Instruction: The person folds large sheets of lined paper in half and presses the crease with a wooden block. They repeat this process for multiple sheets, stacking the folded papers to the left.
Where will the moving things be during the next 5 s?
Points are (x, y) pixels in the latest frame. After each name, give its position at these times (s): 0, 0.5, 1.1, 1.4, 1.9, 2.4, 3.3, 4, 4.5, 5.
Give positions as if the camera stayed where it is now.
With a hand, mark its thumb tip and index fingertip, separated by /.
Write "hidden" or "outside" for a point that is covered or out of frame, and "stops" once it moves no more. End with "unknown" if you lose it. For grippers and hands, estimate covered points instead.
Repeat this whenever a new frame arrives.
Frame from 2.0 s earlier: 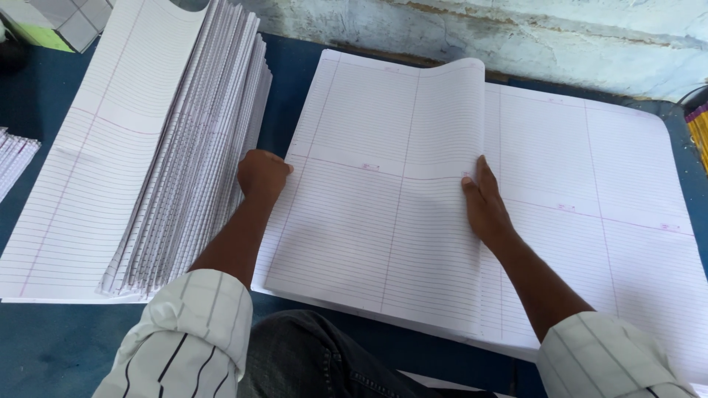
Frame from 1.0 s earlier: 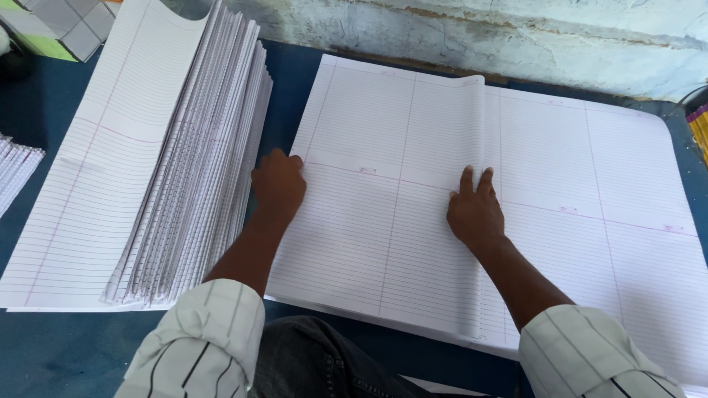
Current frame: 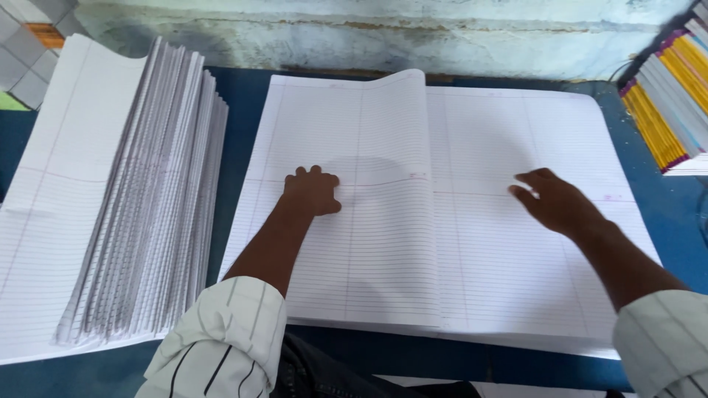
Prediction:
flat brown wooden block: hidden (695, 346) (694, 349) (695, 347) outside (616, 192) (444, 228) (445, 154) (438, 110) (435, 93)
left hand: (335, 209)/(333, 185) (347, 228)/(346, 195) (347, 227)/(361, 178) (362, 236)/(360, 177) (363, 236)/(359, 178) (367, 236)/(369, 178) (371, 236)/(373, 179) stops
right hand: (515, 191)/(521, 180) (651, 242)/(657, 227) (679, 343)/(686, 320) (678, 345)/(692, 325) (693, 318)/outside (609, 197)/(610, 194) (445, 235)/(434, 212) (443, 165)/(442, 145) (436, 121)/(439, 103) (433, 102)/(439, 84)

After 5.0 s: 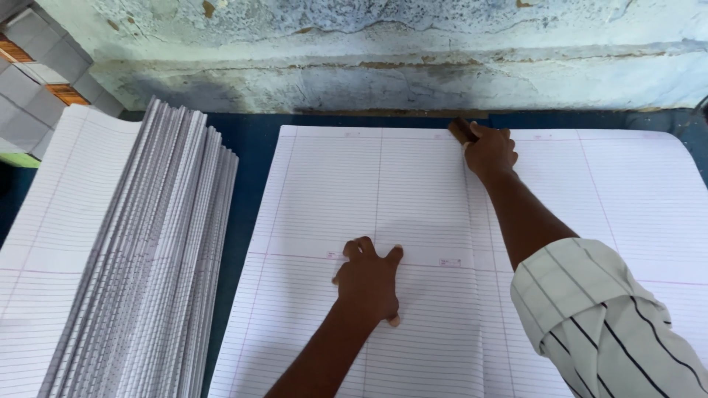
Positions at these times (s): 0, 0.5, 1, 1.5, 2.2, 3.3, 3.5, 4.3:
flat brown wooden block: (469, 139) (468, 173) (476, 245) (476, 313) outside (627, 322) (622, 322) (631, 332)
left hand: (393, 327)/(394, 247) (395, 327)/(396, 251) (394, 320)/(381, 262) (384, 303)/(375, 283) (391, 304)/(370, 281) (392, 307)/(369, 276) stops
right hand: (466, 145)/(473, 123) (466, 180)/(466, 158) (475, 252)/(469, 226) (477, 321)/(465, 288) outside (640, 338)/(626, 310) (635, 339)/(622, 316) (462, 267)/(474, 268)

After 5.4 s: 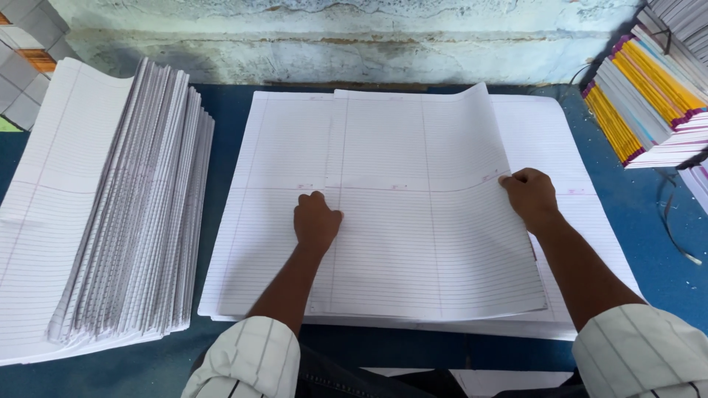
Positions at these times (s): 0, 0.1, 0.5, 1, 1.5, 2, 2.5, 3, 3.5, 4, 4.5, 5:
folded sheet of lined paper: (418, 197) (418, 197) (398, 194) (389, 193) (382, 194) (377, 194) stops
left hand: (340, 215)/(322, 210) (338, 217)/(324, 213) (325, 212)/(320, 199) (325, 208)/(324, 201) (323, 207)/(324, 200) (321, 207)/(323, 201) (323, 205)/(324, 200) (335, 202)/(328, 201) (334, 201)/(326, 201) (332, 202)/(326, 201) (332, 204)/(327, 202) (331, 196)/(333, 175)
right hand: (500, 179)/(506, 186) (497, 174)/(502, 181) (436, 168)/(455, 171) (422, 189)/(435, 168) (410, 192)/(412, 173) (396, 199)/(417, 169) (387, 202)/(408, 168) (385, 201)/(408, 168) (384, 201)/(408, 168) (382, 204)/(405, 169) (381, 205)/(397, 174) (385, 199)/(401, 171)

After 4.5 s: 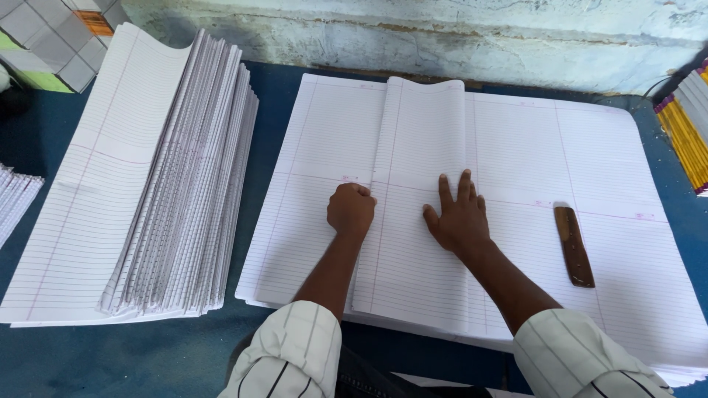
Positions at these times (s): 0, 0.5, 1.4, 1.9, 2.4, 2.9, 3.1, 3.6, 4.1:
flat brown wooden block: (574, 245) (574, 245) (573, 251) (565, 248) (483, 194) (469, 222) (471, 219) (470, 182) (467, 139)
left hand: (373, 201)/(368, 199) (373, 193)/(377, 170) (385, 208)/(382, 192) (390, 227)/(384, 195) (392, 227)/(382, 191) (391, 227)/(382, 174) (390, 226)/(383, 172) (388, 215)/(380, 189) (389, 227)/(381, 186)
right hand: (426, 208)/(446, 176) (431, 202)/(450, 173) (564, 243)/(589, 244) (552, 247)/(563, 239) (491, 197)/(476, 177) (464, 231)/(459, 208) (466, 230)/(462, 207) (467, 193)/(462, 174) (463, 152)/(462, 136)

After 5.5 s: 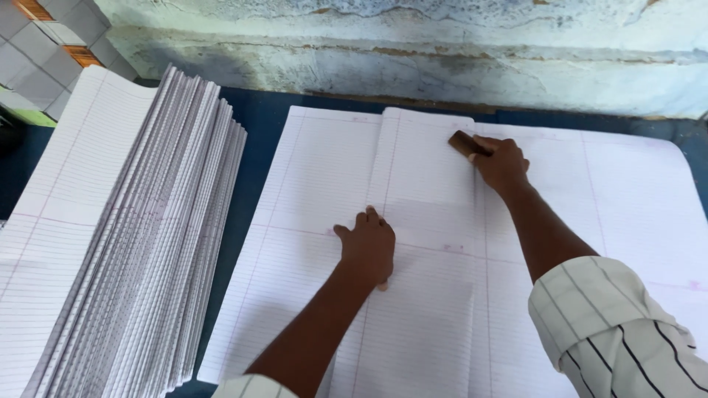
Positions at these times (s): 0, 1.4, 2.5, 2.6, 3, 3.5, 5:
flat brown wooden block: (475, 150) (486, 321) outside outside outside outside outside
left hand: (379, 288)/(377, 224) (385, 285)/(364, 273) (379, 284)/(362, 280) (379, 283)/(362, 281) (370, 290)/(363, 273) (367, 296)/(360, 287) (376, 284)/(361, 276)
right hand: (470, 157)/(474, 139) (469, 294)/(467, 267) (466, 387)/(457, 353) (467, 392)/(458, 359) outside/(455, 390) outside outside

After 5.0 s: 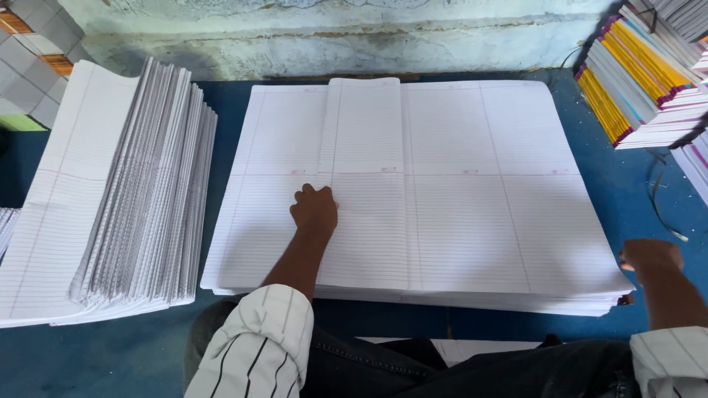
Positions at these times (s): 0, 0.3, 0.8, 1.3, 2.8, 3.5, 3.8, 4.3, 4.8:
folded sheet of lined paper: (362, 177) (361, 177) (364, 178) (357, 176) (404, 179) (390, 179) (348, 161) (180, 119) (20, 149)
left hand: (336, 205)/(324, 203) (333, 205)/(324, 204) (419, 227)/(396, 204) (396, 204)/(382, 177) (384, 198)/(366, 186) (363, 202)/(343, 170) (317, 177)/(301, 142) (151, 139)/(123, 93) (5, 176)/outside
right hand: (626, 265)/(634, 259) (606, 214)/(615, 205) (524, 193)/(524, 181) (508, 197)/(512, 185) (437, 221)/(450, 222) (409, 219)/(424, 201) (366, 204)/(380, 186) (199, 174)/(215, 141) (37, 214)/(64, 165)

